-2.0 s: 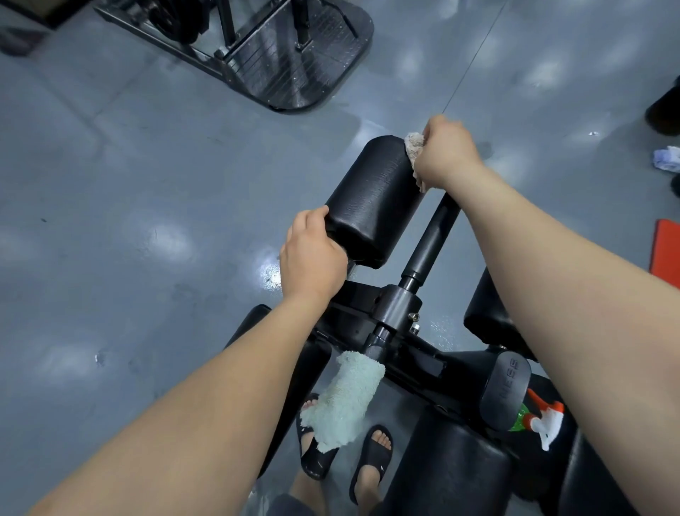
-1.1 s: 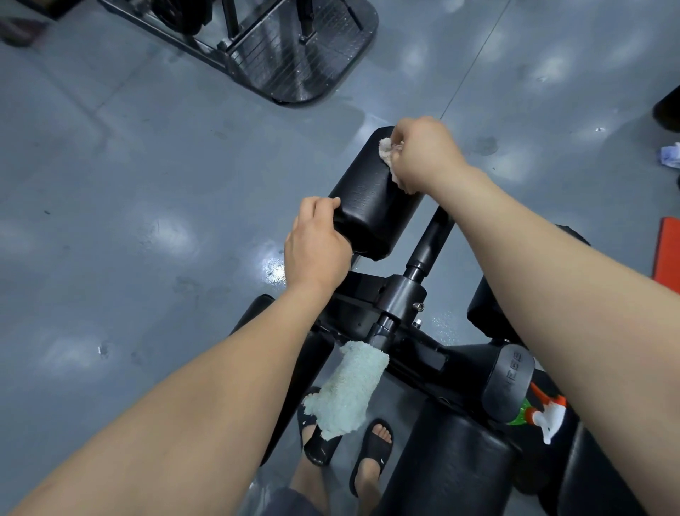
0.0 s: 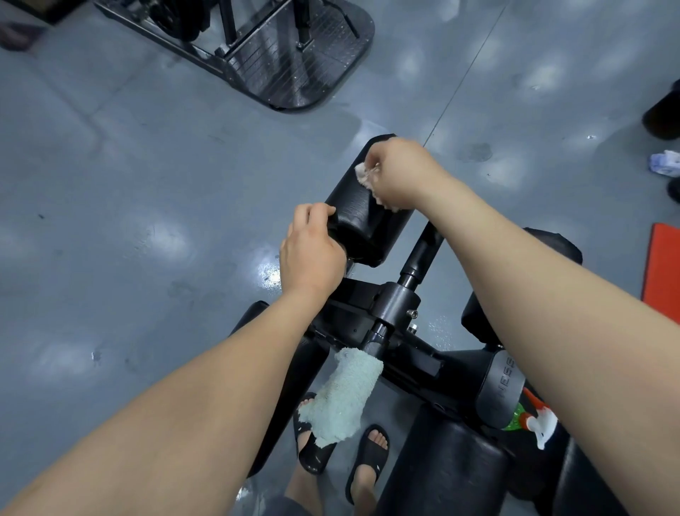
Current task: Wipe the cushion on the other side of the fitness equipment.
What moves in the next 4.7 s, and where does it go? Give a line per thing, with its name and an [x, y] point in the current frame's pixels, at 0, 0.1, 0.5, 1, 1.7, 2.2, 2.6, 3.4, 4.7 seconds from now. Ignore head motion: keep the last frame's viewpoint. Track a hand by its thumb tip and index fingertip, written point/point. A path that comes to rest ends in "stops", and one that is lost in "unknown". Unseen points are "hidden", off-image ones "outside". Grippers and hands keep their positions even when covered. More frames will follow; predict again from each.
beige cloth: [367, 179] [356, 194] [406, 168] [400, 171] [371, 211] [398, 237] [429, 251] [433, 272] [427, 259]
left hand: [316, 243]/[331, 214] [317, 241]/[324, 211] [319, 239]/[323, 210] [318, 239]/[326, 211] [325, 236]/[335, 221] [392, 251]/[391, 240] [406, 238]/[408, 236] [395, 271]/[409, 260] [385, 262]/[397, 257]
right hand: [379, 173]/[373, 177] [368, 189]/[358, 186] [413, 165]/[417, 161] [415, 157]/[400, 154] [379, 198]/[386, 198] [428, 204]/[431, 219] [488, 215]/[479, 231] [468, 263]/[464, 244] [475, 289]/[467, 268]

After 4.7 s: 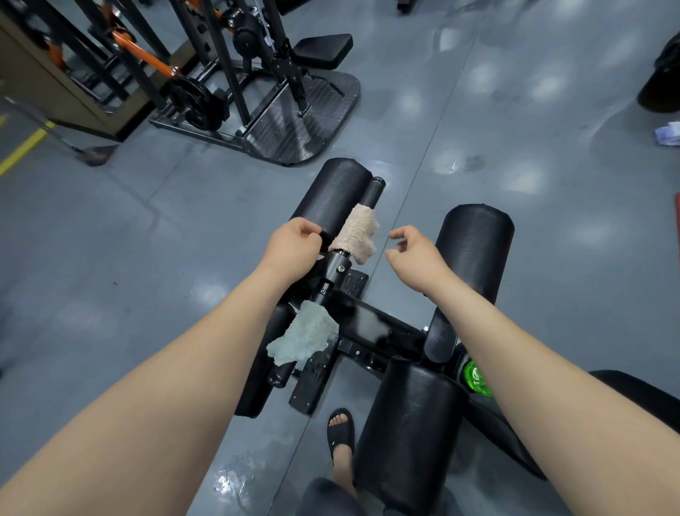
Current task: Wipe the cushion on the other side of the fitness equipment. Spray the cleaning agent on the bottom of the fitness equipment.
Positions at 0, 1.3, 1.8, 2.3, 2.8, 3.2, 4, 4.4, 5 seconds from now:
pale green cloth: [304, 334] [367, 415] [397, 473] [418, 486] [402, 503] hidden hidden hidden hidden
green spray bottle: [477, 378] [500, 398] [491, 376] [510, 408] [519, 457] [560, 473] outside outside outside
left hand: [310, 235]/[322, 232] [364, 420]/[368, 409] [386, 437]/[392, 452] [412, 459]/[417, 453] [390, 475]/[399, 470] [379, 490]/[384, 492] [392, 483]/[372, 463] [384, 479]/[363, 460] [409, 493]/[366, 461]
right hand: [393, 249]/[390, 237] [529, 393]/[533, 410] [513, 384]/[517, 374] [534, 392]/[558, 409] [484, 438]/[471, 418] [506, 471]/[477, 440] outside outside outside

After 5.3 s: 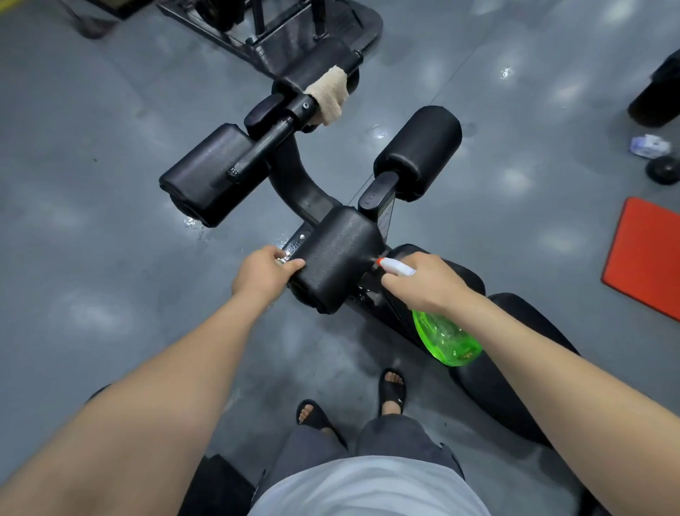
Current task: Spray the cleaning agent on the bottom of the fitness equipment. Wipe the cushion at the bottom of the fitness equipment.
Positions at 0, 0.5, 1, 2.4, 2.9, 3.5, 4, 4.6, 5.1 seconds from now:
pale green cloth: hidden hidden [310, 276] [375, 243] [367, 245] [374, 208] [360, 224] [329, 259] [311, 277]
green spray bottle: [442, 329] [444, 335] [455, 315] [415, 277] stops
left hand: [303, 261]/[284, 258] [309, 268]/[286, 262] [316, 240]/[314, 244] [359, 229]/[365, 240] [336, 241]/[335, 244] [291, 252]/[289, 250] [289, 274]/[294, 258] stops
right hand: [389, 275]/[399, 290] [391, 283]/[399, 293] [435, 276]/[453, 285] [386, 242]/[388, 246] [366, 230]/[375, 236] [370, 214]/[364, 206] [361, 230]/[354, 225] [330, 264]/[325, 263] [315, 286]/[312, 287]

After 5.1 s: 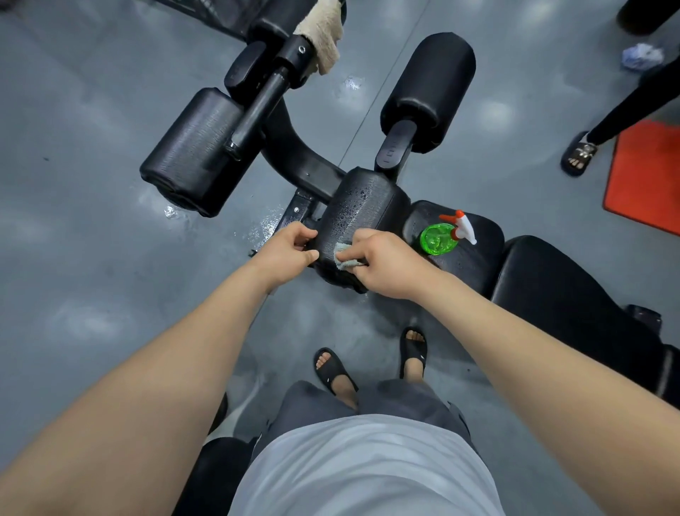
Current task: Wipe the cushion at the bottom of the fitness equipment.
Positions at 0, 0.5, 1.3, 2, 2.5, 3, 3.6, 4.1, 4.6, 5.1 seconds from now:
pale green cloth: [346, 256] [334, 268] [377, 185] [375, 193] [361, 210] [366, 203] [343, 248] [349, 243] [363, 209] [371, 182]
left hand: [314, 252]/[317, 236] [314, 252]/[318, 237] [314, 256]/[319, 239] [320, 256]/[322, 239] [321, 258]/[321, 240] [329, 258]/[328, 240] [322, 244]/[324, 232] [328, 246]/[326, 235] [329, 242]/[330, 235] [336, 240]/[332, 234]
right hand: [353, 266]/[348, 267] [360, 279]/[346, 284] [394, 198]/[377, 189] [388, 194]/[368, 183] [363, 212]/[364, 202] [360, 210]/[371, 195] [346, 255]/[349, 240] [354, 238]/[366, 235] [369, 202]/[374, 196] [374, 183]/[375, 166]

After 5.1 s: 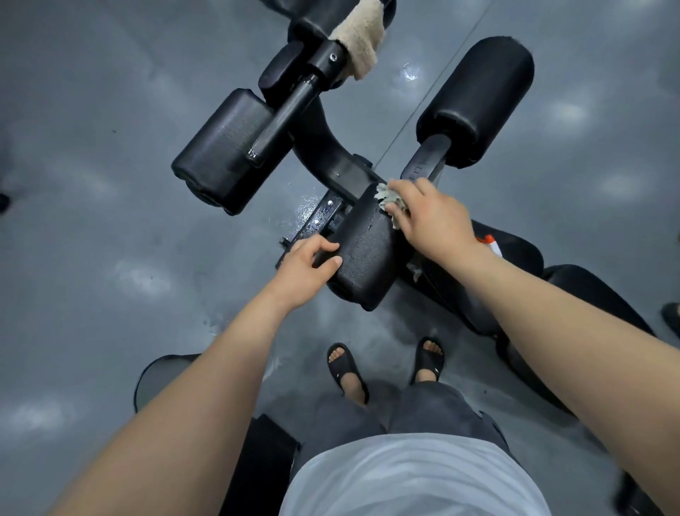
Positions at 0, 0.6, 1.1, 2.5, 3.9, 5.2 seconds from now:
pale green cloth: [389, 201] [386, 207] [397, 198] [371, 241] [380, 214] [397, 204]
left hand: [344, 259]/[341, 250] [347, 273]/[347, 250] [350, 275]/[333, 243] [329, 255]/[334, 250] [342, 264]/[338, 238] [341, 254]/[346, 243]
right hand: [391, 203]/[395, 184] [387, 212]/[390, 196] [398, 198]/[404, 186] [371, 248]/[378, 234] [380, 219]/[385, 209] [396, 201]/[399, 194]

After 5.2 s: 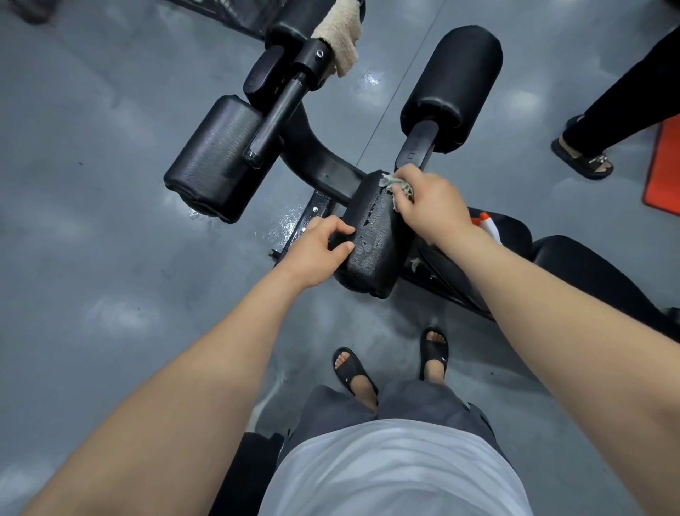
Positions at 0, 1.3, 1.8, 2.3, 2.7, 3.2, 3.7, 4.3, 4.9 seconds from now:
pale green cloth: [397, 188] [369, 247] [369, 265] [379, 234] [380, 214] [359, 234] [357, 248] [377, 226] [389, 208]
left hand: [350, 244]/[353, 233] [344, 243]/[345, 224] [344, 246]/[345, 232] [332, 246]/[343, 232] [333, 247]/[340, 234] [339, 245]/[341, 233] [339, 248]/[342, 234] [349, 253]/[349, 234] [361, 252]/[343, 226]
right hand: [397, 185]/[398, 179] [373, 253]/[381, 240] [370, 278]/[371, 262] [373, 246]/[378, 228] [377, 211]/[388, 199] [359, 239]/[365, 229] [359, 261]/[358, 246] [383, 241]/[379, 225] [395, 219]/[391, 204]

